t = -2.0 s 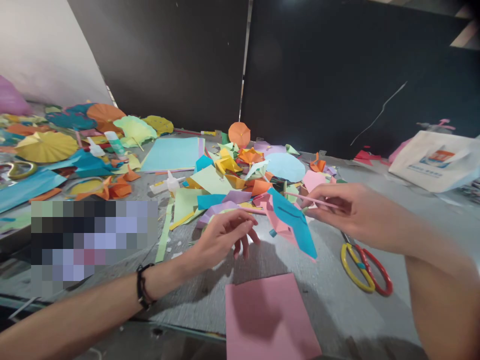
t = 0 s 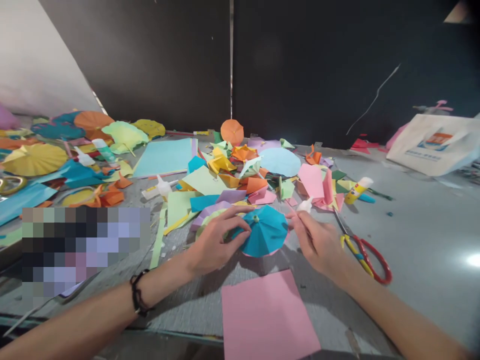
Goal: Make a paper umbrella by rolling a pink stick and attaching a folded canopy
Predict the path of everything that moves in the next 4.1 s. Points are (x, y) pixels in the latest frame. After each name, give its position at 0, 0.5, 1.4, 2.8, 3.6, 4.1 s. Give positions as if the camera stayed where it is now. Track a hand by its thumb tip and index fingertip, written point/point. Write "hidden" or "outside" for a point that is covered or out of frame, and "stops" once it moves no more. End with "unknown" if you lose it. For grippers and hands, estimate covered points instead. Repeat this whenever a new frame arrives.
blue and pink paper umbrella: (264, 231) (260, 224) (242, 207) (247, 216) (254, 221) (254, 221)
left hand: (249, 231)/(252, 237) (246, 221)/(251, 226) (232, 204)/(230, 206) (243, 214)/(241, 219) (248, 222)/(249, 226) (246, 223)/(249, 225)
right hand: (294, 221)/(289, 227) (306, 222)/(291, 209) (291, 229)/(280, 223) (292, 230)/(277, 224) (290, 234)/(275, 228) (291, 235)/(274, 229)

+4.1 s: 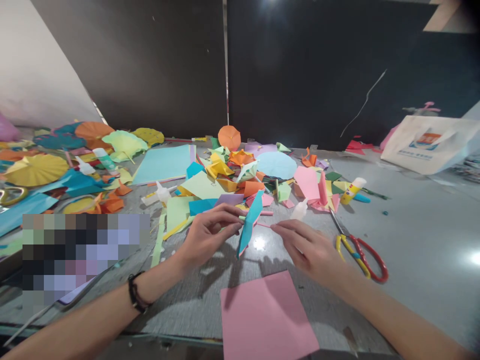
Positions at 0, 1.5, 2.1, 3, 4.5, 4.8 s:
blue and pink paper umbrella: (251, 223) (268, 245) (267, 242) (263, 236) (276, 252) (275, 254)
left hand: (243, 225)/(246, 227) (252, 244)/(261, 246) (250, 241)/(261, 242) (248, 236)/(257, 237) (250, 242)/(258, 243) (250, 247)/(261, 234)
right hand: (287, 236)/(271, 231) (279, 248)/(269, 248) (281, 244)/(270, 243) (288, 238)/(275, 239) (282, 253)/(271, 252) (282, 253)/(272, 254)

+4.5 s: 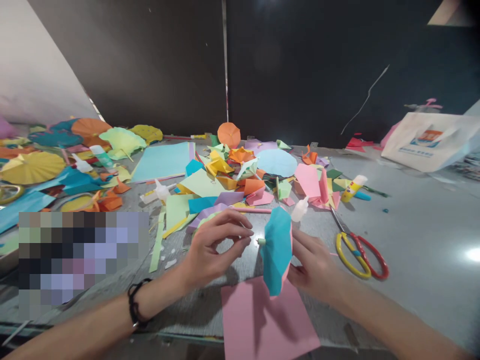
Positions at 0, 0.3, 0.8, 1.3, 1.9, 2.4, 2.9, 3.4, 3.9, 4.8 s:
blue and pink paper umbrella: (277, 250) (276, 252) (274, 255) (273, 254) (275, 253) (273, 256) (269, 254) (267, 252) (264, 245) (261, 238)
left hand: (251, 241)/(259, 241) (251, 245)/(262, 232) (245, 247)/(259, 236) (244, 246)/(260, 242) (248, 247)/(258, 244) (257, 256)/(263, 248) (259, 250)/(264, 251) (258, 249)/(261, 251) (253, 242)/(254, 242) (250, 235)/(248, 232)
right hand: (283, 251)/(272, 250) (283, 251)/(273, 252) (281, 255)/(270, 250) (280, 252)/(271, 250) (283, 250)/(273, 251) (283, 252)/(271, 252) (277, 252)/(269, 250) (277, 249)/(269, 248) (283, 244)/(277, 243) (286, 240)/(277, 235)

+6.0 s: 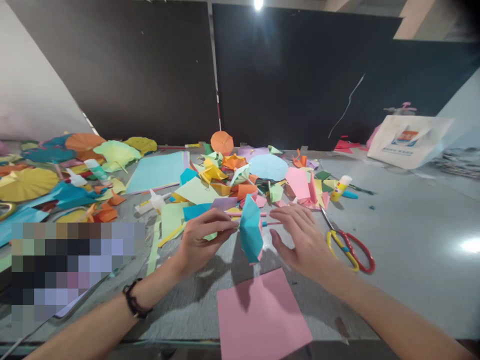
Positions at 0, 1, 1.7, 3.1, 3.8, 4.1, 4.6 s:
left hand: (233, 228)/(243, 228) (234, 224)/(236, 222) (234, 221)/(235, 217) (238, 226)/(240, 227) stops
right hand: (275, 228)/(269, 220) (274, 223)/(270, 223) (273, 225)/(271, 229) (273, 229)/(267, 227) (274, 230)/(269, 232) stops

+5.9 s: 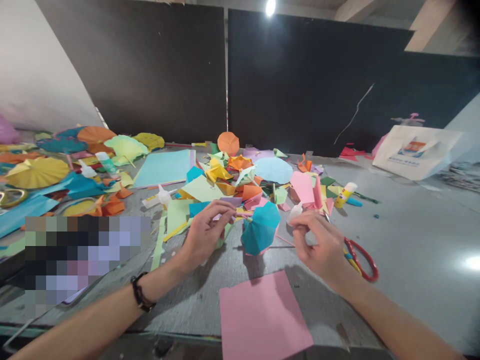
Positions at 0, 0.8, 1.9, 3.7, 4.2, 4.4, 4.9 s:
left hand: (233, 211)/(238, 217) (248, 270)/(261, 262) (242, 256)/(255, 254) (245, 227)/(247, 217) (241, 260)/(243, 260) (239, 269)/(239, 271) (232, 215)/(231, 231)
right hand: (301, 227)/(292, 230) (278, 280)/(270, 283) (277, 273)/(269, 273) (278, 236)/(272, 232) unknown

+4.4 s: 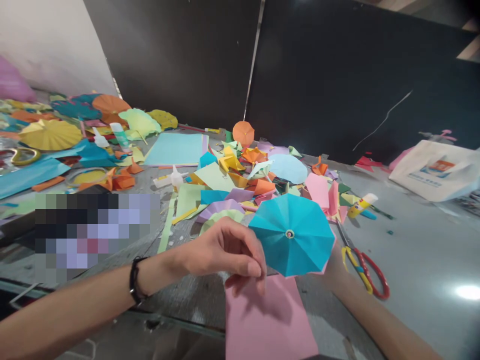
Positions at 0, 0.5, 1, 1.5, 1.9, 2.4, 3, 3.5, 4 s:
light green folded paper scrap: (293, 190) (293, 190) (293, 190) (293, 190) (293, 190) (293, 190) (293, 190) (316, 198) hidden
left hand: (263, 270)/(262, 272) (255, 209)/(249, 225) (254, 206)/(245, 223) (259, 216)/(249, 229) (260, 217)/(252, 230) (261, 216)/(256, 230) (265, 276)/(258, 296) (264, 292)/(257, 310) (261, 297)/(257, 312)

